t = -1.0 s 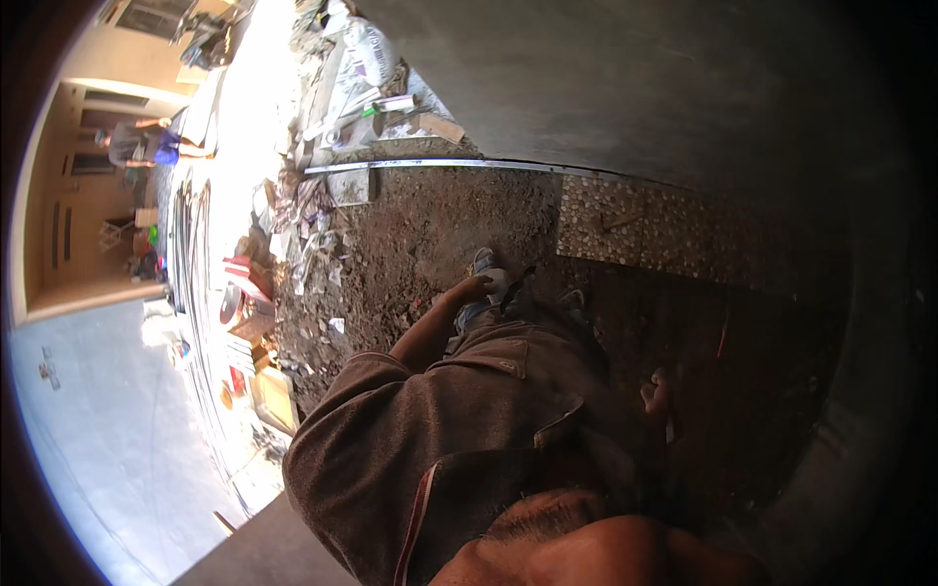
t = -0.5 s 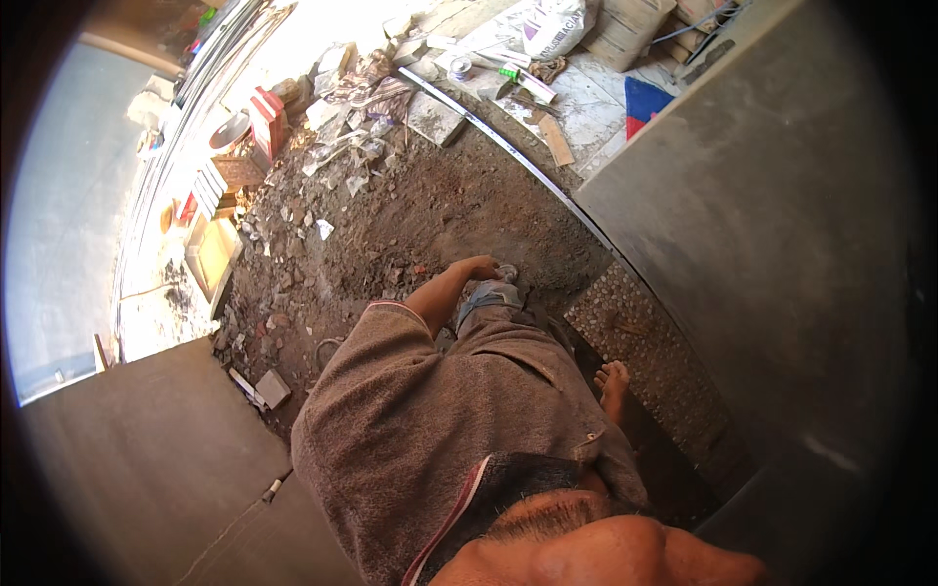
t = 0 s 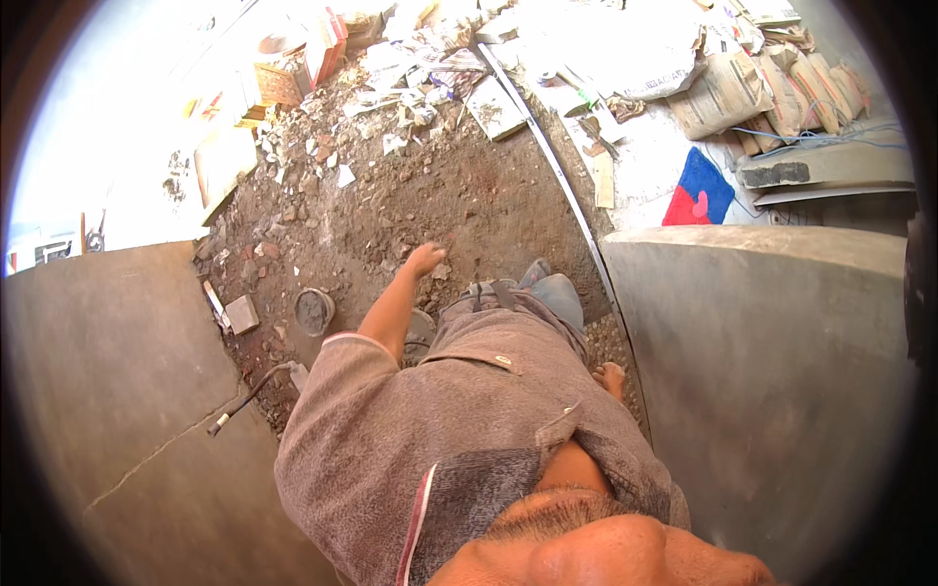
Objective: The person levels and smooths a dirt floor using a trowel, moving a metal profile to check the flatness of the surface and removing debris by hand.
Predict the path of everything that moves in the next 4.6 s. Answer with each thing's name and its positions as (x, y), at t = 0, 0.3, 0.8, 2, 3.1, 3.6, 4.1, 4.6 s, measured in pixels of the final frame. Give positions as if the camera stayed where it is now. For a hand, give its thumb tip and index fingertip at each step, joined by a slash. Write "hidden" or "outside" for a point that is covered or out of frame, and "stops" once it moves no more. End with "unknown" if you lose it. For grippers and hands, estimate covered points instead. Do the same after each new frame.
left hand: (445, 253)/(439, 246) (441, 285)/(438, 289) (441, 218)/(441, 213) (411, 152)/(408, 157) (385, 173)/(385, 181) (387, 170)/(385, 177) (442, 92)/(438, 97) (524, 96)/(520, 95)
right hand: (604, 364)/(601, 363) (620, 295)/(621, 297) (592, 120)/(592, 119) (563, 93)/(564, 94) (523, 74)/(525, 77) (552, 98)/(553, 99) (610, 188)/(609, 191) (602, 187)/(599, 190)

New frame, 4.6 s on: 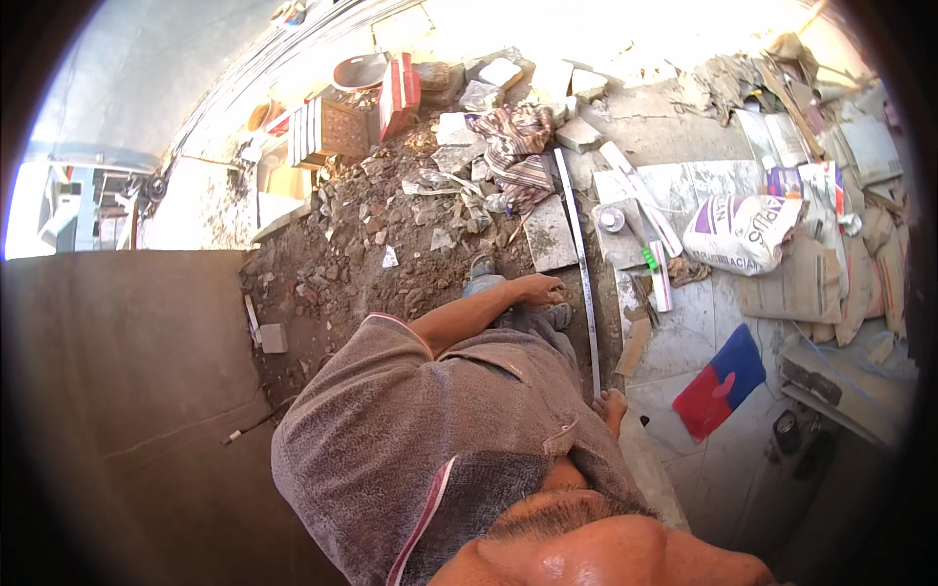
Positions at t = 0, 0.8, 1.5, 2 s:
left hand: (560, 299)/(561, 286) (387, 272)/(389, 275) (381, 330)/(385, 334) (336, 282)/(342, 286)
right hand: (612, 390)/(610, 388) (543, 231)/(544, 230) (467, 186)/(473, 190) (267, 150)/(269, 148)

